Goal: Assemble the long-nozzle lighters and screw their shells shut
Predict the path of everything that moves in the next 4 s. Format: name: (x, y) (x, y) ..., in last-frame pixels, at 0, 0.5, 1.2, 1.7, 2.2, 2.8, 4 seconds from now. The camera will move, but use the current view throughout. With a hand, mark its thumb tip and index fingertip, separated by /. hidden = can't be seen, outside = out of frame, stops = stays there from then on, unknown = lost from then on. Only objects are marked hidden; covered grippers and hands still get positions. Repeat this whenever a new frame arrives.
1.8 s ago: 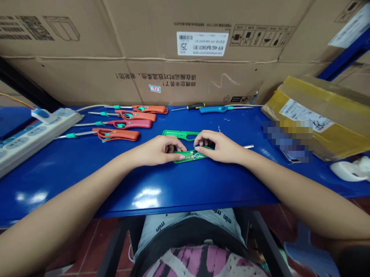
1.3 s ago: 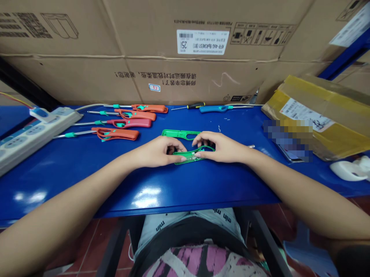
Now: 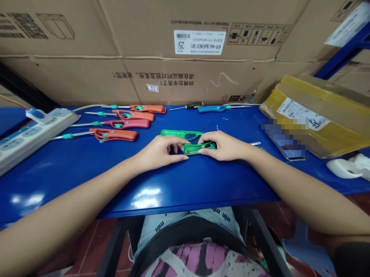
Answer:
green long-nozzle lighter body: (198, 148) (197, 148) (196, 149) (193, 151) (189, 151) stops
left hand: (189, 159)/(191, 145) (190, 154)/(188, 148) (188, 153)/(188, 147) (184, 155)/(184, 152) (186, 155)/(188, 150) (186, 154)/(190, 147) (186, 155)/(193, 153)
right hand: (199, 152)/(199, 151) (195, 153)/(198, 152) (204, 160)/(198, 150) (209, 153)/(210, 150) (203, 154)/(201, 145) (203, 156)/(199, 143) (201, 151)/(198, 144)

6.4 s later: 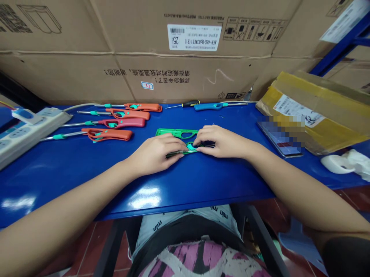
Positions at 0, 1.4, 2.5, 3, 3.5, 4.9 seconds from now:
right hand: (198, 149)/(196, 150) (198, 149)/(196, 152) (198, 150)/(196, 153) (199, 149)/(196, 153) (206, 146)/(206, 148) (206, 150)/(210, 151)

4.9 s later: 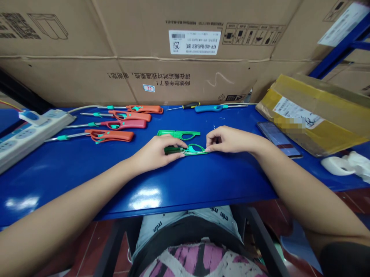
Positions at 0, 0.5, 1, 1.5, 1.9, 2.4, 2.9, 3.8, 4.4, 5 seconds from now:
green lighter shell cover: (179, 134) (179, 134) (179, 135) (184, 133) (190, 140) (189, 146) stops
left hand: (185, 156)/(188, 148) (184, 152)/(188, 148) (168, 134)/(165, 127) (172, 135)/(171, 135) (175, 145)/(183, 141) (178, 150)/(186, 145) (180, 156)/(183, 150) (177, 156)/(179, 150) (177, 157)/(179, 150) (178, 155)/(183, 147)
right hand: (206, 151)/(210, 152) (208, 152)/(211, 152) (200, 138)/(199, 133) (201, 136)/(204, 138) (204, 142)/(203, 144) (196, 152)/(194, 145) (196, 155)/(195, 147) (196, 156)/(191, 146) (196, 154)/(189, 146) (196, 153)/(194, 144)

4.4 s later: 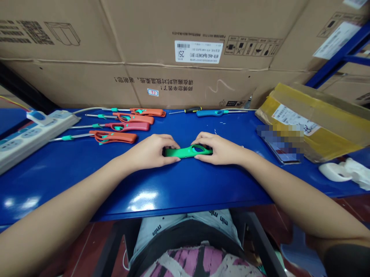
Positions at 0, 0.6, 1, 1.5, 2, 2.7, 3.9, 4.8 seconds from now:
green long-nozzle lighter body: (188, 155) (190, 153) (189, 152) (189, 152) (189, 151) (185, 143) (186, 144) (186, 148)
green lighter shell cover: (188, 152) (190, 151) (189, 149) (189, 149) (189, 148) (185, 142) (186, 142) (186, 146)
left hand: (180, 159)/(181, 152) (180, 157)/(185, 150) (183, 157)/(186, 149) (188, 153)/(188, 148) (187, 153)/(189, 147) (180, 139)/(180, 142) (183, 142)/(181, 145) (185, 149)/(184, 141)
right hand: (197, 157)/(191, 149) (198, 156)/(196, 147) (197, 151)/(199, 151) (198, 151)/(199, 151) (197, 150)/(198, 150) (203, 147)/(201, 145) (204, 149)/(201, 145) (206, 157)/(209, 154)

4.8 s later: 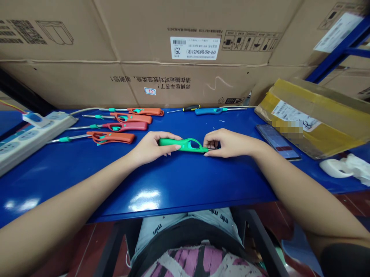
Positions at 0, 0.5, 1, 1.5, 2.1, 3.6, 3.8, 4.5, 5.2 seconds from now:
left hand: (183, 148)/(182, 140) (183, 153)/(187, 141) (183, 152)/(186, 142) (184, 152)/(185, 141) (183, 154)/(184, 144) (184, 155)/(185, 146) (184, 154)/(186, 147) (182, 153)/(186, 145) (185, 154)/(189, 147)
right hand: (205, 156)/(208, 153) (206, 155)/(212, 152) (208, 154)/(211, 151) (202, 154)/(209, 151) (200, 152)/(204, 149) (192, 154)/(188, 144) (193, 155)/(189, 144) (193, 149)/(186, 141) (194, 149)/(192, 147)

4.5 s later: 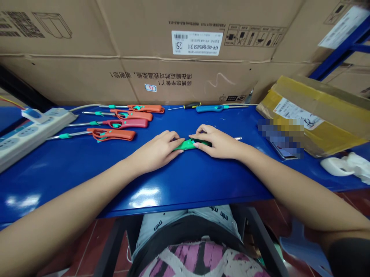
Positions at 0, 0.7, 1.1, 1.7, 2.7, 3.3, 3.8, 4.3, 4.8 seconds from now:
left hand: (183, 150)/(187, 142) (186, 151)/(190, 144) (185, 148)/(187, 144) (182, 146)/(186, 142) (176, 150)/(180, 148) (180, 151)/(183, 142) (180, 150)/(184, 143) (185, 151)/(187, 142) (183, 153)/(186, 145)
right hand: (194, 146)/(187, 138) (195, 147)/(192, 145) (197, 145)/(194, 142) (200, 144)/(202, 141) (204, 150)/(205, 148) (202, 150)/(204, 150) (202, 149)/(201, 144) (201, 147)/(202, 147) (197, 153)/(193, 138)

